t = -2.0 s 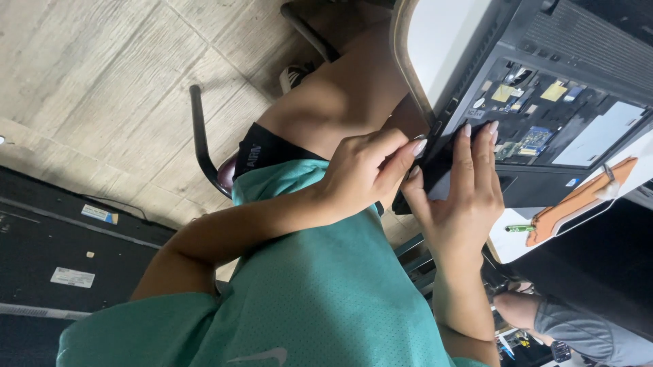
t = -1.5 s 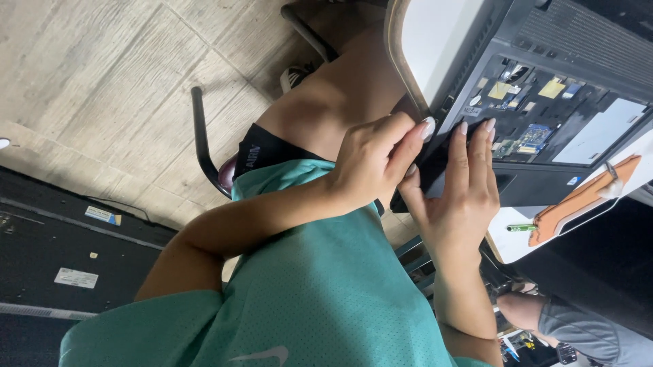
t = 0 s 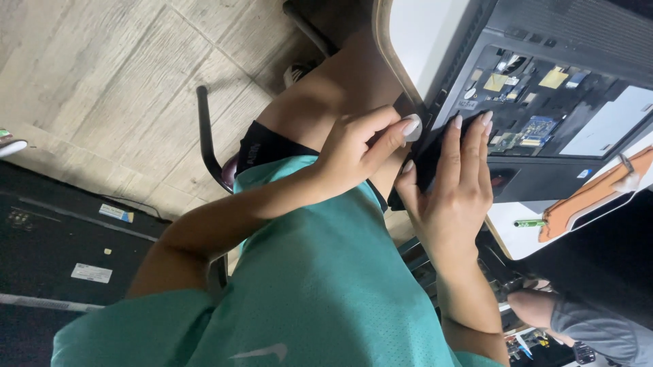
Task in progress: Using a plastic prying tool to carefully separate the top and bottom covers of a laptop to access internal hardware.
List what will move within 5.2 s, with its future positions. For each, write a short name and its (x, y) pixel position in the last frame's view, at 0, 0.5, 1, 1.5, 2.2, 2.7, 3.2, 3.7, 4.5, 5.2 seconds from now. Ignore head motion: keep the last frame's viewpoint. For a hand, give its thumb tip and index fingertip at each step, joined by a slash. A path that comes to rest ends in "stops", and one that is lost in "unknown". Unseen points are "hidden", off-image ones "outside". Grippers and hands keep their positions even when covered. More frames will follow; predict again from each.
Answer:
black laptop with keyboard removed: (558, 100) (559, 100) (561, 101) (559, 102) (555, 100) (552, 98) (554, 98) (555, 99) (546, 96) (546, 88)
small pale plastic prying pick: (412, 128) (418, 129) (417, 143) (416, 140) (412, 140) (419, 124) (421, 122) (422, 119) stops
left hand: (409, 129)/(389, 142) (416, 131)/(395, 146) (417, 139)/(398, 160) (414, 132)/(404, 150) (410, 135)/(385, 151) (417, 121)/(399, 139) (418, 115)/(408, 140) (417, 110)/(416, 135) (420, 111)/(394, 126) (415, 108)/(392, 127)
right hand: (414, 160)/(457, 122) (411, 160)/(456, 122) (414, 159)/(455, 123) (415, 159)/(455, 123) (410, 154)/(454, 119) (415, 155)/(454, 119) (415, 154)/(453, 120) (416, 154)/(455, 119) (419, 148)/(452, 119) (421, 146)/(459, 119)

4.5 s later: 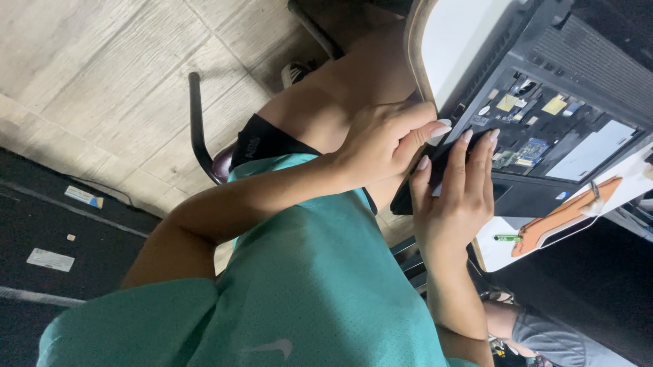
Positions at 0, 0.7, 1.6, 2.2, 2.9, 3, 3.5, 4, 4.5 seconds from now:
black laptop with keyboard removed: (555, 122) (557, 116) (580, 122) (585, 128) (581, 126) (581, 126) (576, 127) (584, 144) (557, 154)
small pale plastic prying pick: (439, 134) (439, 129) (445, 134) (466, 108) (463, 102) (460, 102) (443, 110) (497, 185) (541, 210)
left hand: (441, 124)/(413, 135) (437, 120)/(412, 136) (446, 120)/(421, 139) (467, 108)/(443, 116) (465, 88)/(445, 109) (463, 88)/(445, 110) (438, 106)/(434, 109) (499, 182)/(472, 180) (447, 241)/(501, 220)
right hand: (431, 159)/(465, 134) (433, 157)/(473, 135) (433, 157)/(472, 132) (435, 156)/(470, 130) (436, 157)/(466, 130) (436, 156)/(466, 130) (426, 159)/(467, 135) (467, 221)/(488, 196) (584, 254)/(566, 250)

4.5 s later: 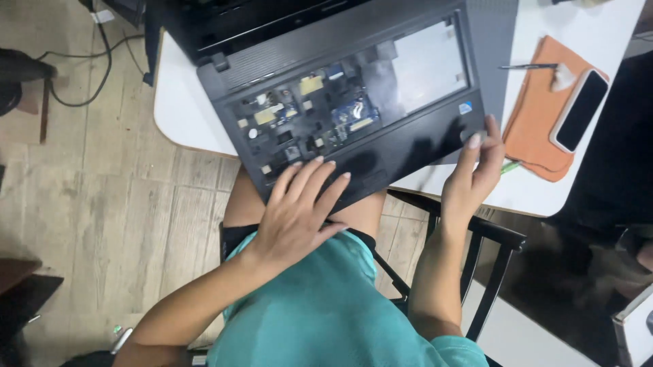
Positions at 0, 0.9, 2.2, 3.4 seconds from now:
black laptop with keyboard removed: (347, 94) (343, 90) (338, 90) (329, 87)
small pale plastic prying pick: (353, 144) (501, 116) (479, 9) outside
left hand: (349, 222)/(349, 175) (336, 207)/(333, 213) (329, 208)/(318, 206) (304, 210)/(307, 210)
right hand: (477, 138)/(473, 146) (511, 114)/(492, 114) (490, 4)/(474, 13) outside/(473, 2)

